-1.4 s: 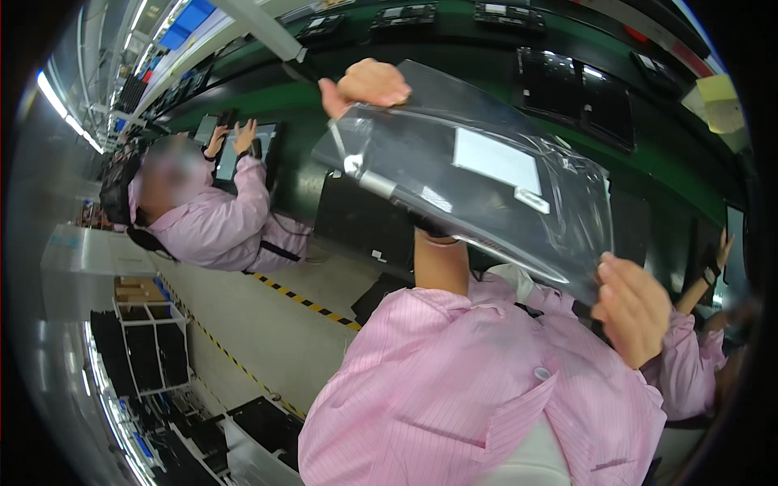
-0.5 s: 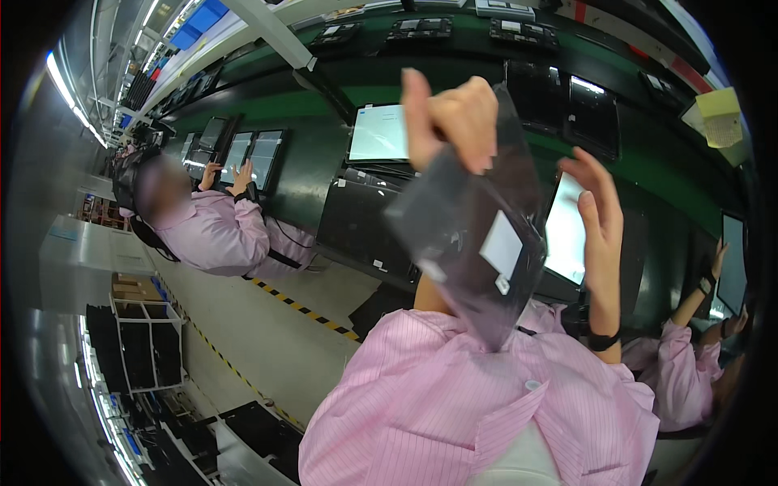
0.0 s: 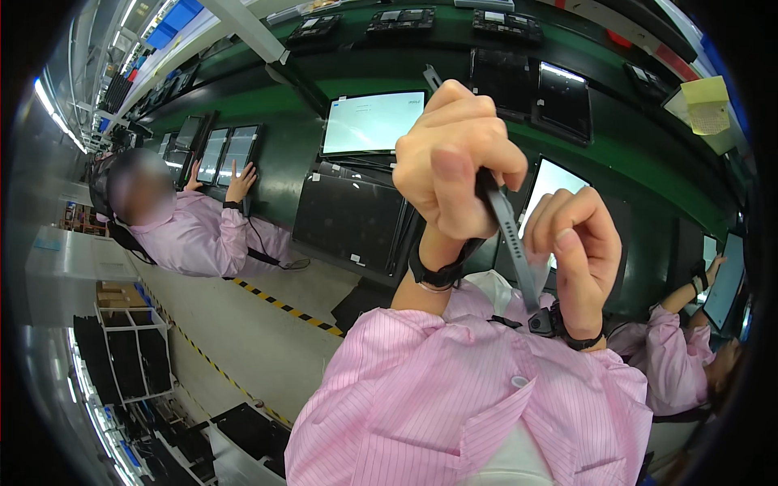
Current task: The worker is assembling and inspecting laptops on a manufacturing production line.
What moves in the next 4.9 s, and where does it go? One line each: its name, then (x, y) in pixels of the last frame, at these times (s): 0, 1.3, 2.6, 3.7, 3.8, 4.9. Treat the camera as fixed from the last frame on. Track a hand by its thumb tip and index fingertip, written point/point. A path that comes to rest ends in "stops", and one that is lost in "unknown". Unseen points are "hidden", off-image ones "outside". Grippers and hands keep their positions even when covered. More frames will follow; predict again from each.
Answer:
gray tablet with protective film: (498, 207) (616, 231) (643, 229) stops
gray tablet with protective film: (550, 200) (549, 215) (584, 194) (589, 196) (589, 197) (626, 208)
left hand: (414, 160)/(507, 182) (524, 203)/(512, 198) (592, 248)/(588, 214) (573, 325)/(614, 257) (573, 324)/(613, 257) (571, 366)/(624, 299)
right hand: (547, 243)/(544, 237) (626, 237)/(628, 235) (604, 190)/(589, 186) (602, 184)/(590, 184) (602, 184)/(590, 184) (633, 201)/(620, 183)

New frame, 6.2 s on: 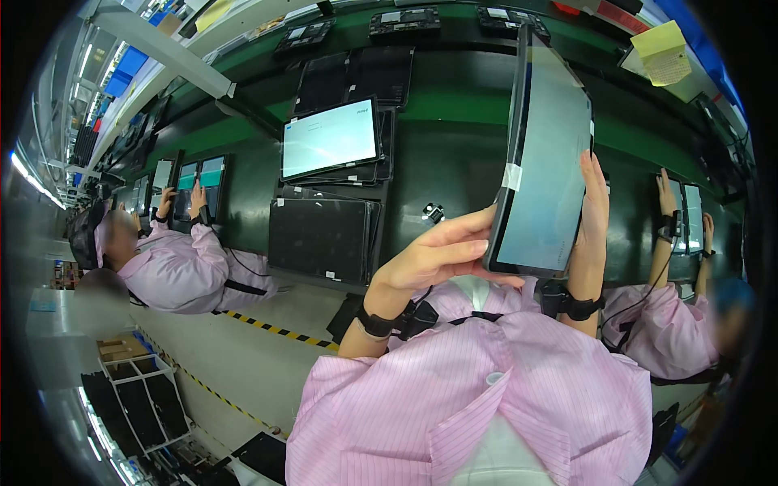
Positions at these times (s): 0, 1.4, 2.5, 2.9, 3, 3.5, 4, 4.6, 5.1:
gray tablet with protective film: (543, 164) (546, 175) (531, 171) (517, 193) (517, 197) (580, 226) (578, 236) (584, 219) (522, 223)
left hand: (485, 245)/(518, 211) (482, 255)/(516, 224) (454, 251)/(483, 225) (441, 84)/(455, 111) (440, 84)/(454, 114) (566, 214)/(558, 239) (457, 154)/(455, 195) (567, 334)/(575, 336) (544, 164)/(533, 190)
right hand: (587, 152)/(576, 141) (588, 165)/(577, 158) (577, 162)/(573, 149) (559, 186)/(566, 161) (556, 190)/(563, 163) (534, 133)/(529, 177) (571, 106)/(573, 174) (577, 103)/(569, 146) (574, 115)/(554, 156)

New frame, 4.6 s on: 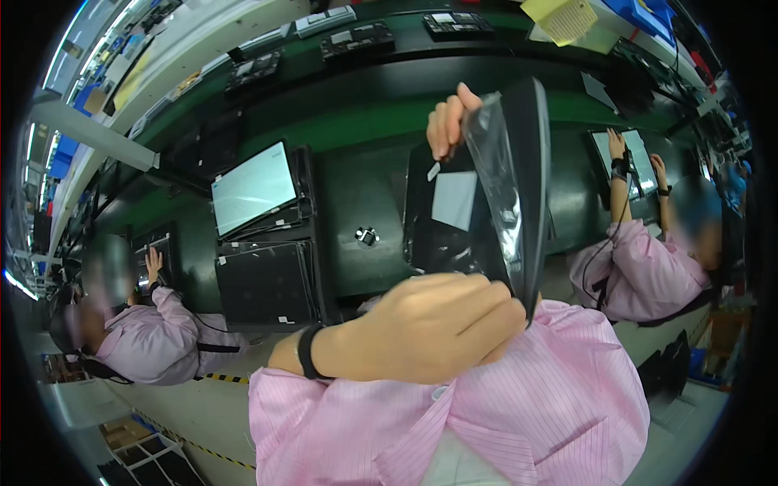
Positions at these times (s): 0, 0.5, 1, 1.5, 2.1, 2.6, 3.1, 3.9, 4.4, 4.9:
gray tablet with protective film: (486, 200) (420, 224) (361, 175) (325, 194) (382, 217) (356, 231) (318, 224) (313, 181) (323, 188) (369, 167)
left hand: (492, 321)/(498, 322) (410, 163)/(410, 191) (208, 166)/(265, 167) (202, 156)/(238, 165) (257, 109)/(290, 142) (250, 138)/(262, 143) (206, 146)/(230, 164) (335, 174)/(338, 184) (365, 185)/(365, 195) (352, 197)/(364, 185)
right hand: (463, 87)/(463, 133) (457, 101)/(448, 147) (330, 196)/(338, 168) (454, 250)/(458, 228) (431, 143)/(430, 151) (388, 86)/(389, 82) (420, 276)/(426, 252) (439, 192)/(361, 179) (424, 209)/(361, 185) (472, 156)/(432, 130)

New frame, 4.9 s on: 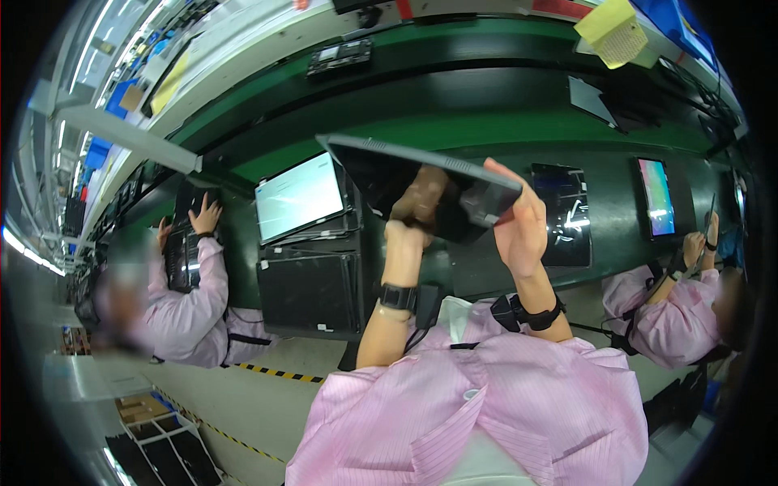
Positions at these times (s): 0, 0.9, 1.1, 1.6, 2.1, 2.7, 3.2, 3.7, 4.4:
gray tablet with protective film: (419, 188) (482, 230) (483, 233) (487, 232) (487, 234) (486, 232) (485, 232) (487, 232) (483, 238)
left hand: (399, 212)/(411, 200) (446, 263)/(452, 261) (450, 267)/(455, 265) (421, 249)/(424, 253) (393, 246)/(403, 243) stops
right hand: (525, 198)/(487, 166) (531, 177)/(509, 181) (528, 179)/(508, 185) (518, 181)/(503, 189) (518, 179)/(504, 188) (514, 178)/(501, 188) (514, 178)/(500, 190) (515, 179)/(501, 194) (501, 128)/(507, 114)

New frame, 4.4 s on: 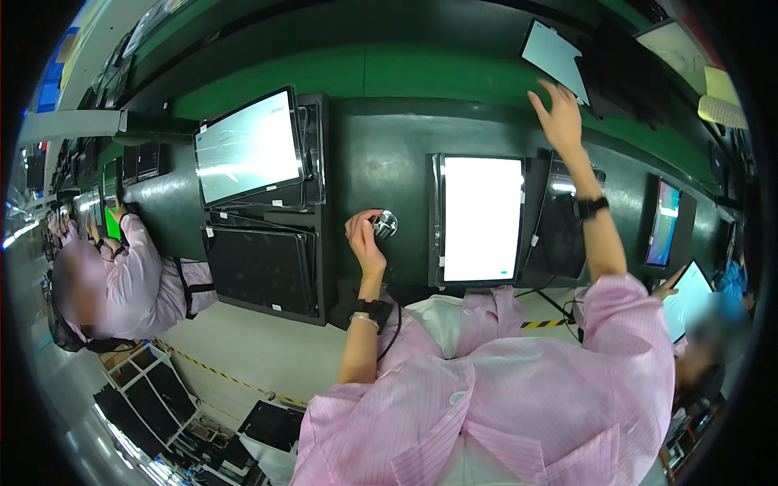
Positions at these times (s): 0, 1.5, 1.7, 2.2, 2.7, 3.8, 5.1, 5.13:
gray tablet with protective film: (562, 221) (562, 221) (562, 221) (562, 221) (562, 221) (562, 221) (642, 183) (646, 178)
gray tablet with protective film: (481, 219) (481, 219) (481, 219) (481, 219) (473, 218) (476, 212) (584, 155) (589, 150)
tablet with lit white screen: (556, 58) (283, 116) (278, 118) (267, 146) stops
dark gray foam mat: (532, 219) (532, 219) (532, 219) (532, 219) (532, 219) (532, 219) (619, 164) (622, 158)
left hand: (366, 220)/(380, 215) (386, 218)/(392, 215) (389, 218)/(393, 212) (422, 213)/(409, 193) (422, 192)/(403, 169) (445, 199)/(435, 179) (522, 197)/(512, 173) (516, 196)/(507, 174)
right hand: (532, 98)/(543, 82) (258, 163)/(225, 142) (244, 170)/(222, 149) (462, 177)/(469, 159) (511, 183)/(527, 176) (512, 183)/(528, 175) (566, 213)/(593, 183) (571, 207)/(597, 177)

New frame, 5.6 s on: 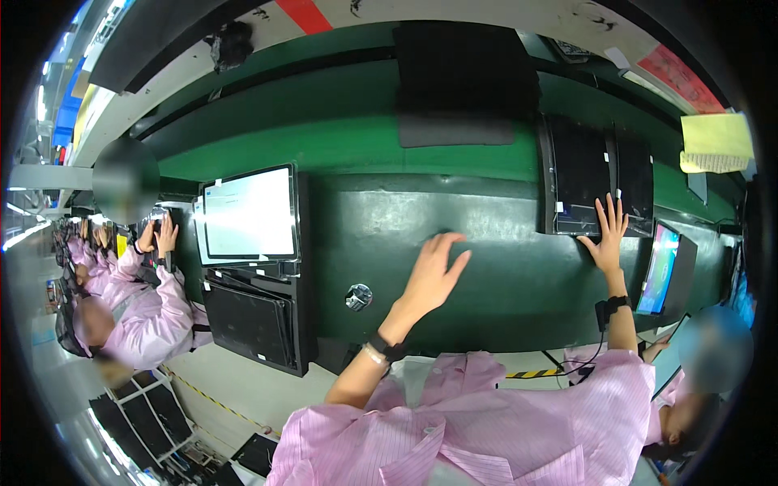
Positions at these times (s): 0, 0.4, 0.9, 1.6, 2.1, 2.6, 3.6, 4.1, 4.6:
gray tablet with protective film: (635, 186) (628, 145) (593, 153) stops
gray tablet with protective film: (581, 176) (575, 125) (513, 150) stops
dark gray foam mat: (611, 176) (605, 127) hidden hidden hidden hidden hidden hidden hidden
dark gray foam mat: (321, 353) (321, 353) (321, 353) (321, 353) (338, 329) (341, 390) (481, 236) stops
left hand: (467, 252)/(461, 238) (483, 273)/(483, 261) (371, 367)/(377, 359) (361, 381)/(369, 379) (341, 355)/(342, 360) (347, 441)/(343, 432) outside (235, 484)/(237, 469) (255, 246)/(250, 254)
right hand: (581, 235)/(599, 199) (584, 173)/(598, 143) (386, 224)/(386, 203) (369, 332)/(373, 327) (350, 305)/(363, 286) (351, 412)/(338, 386) unknown

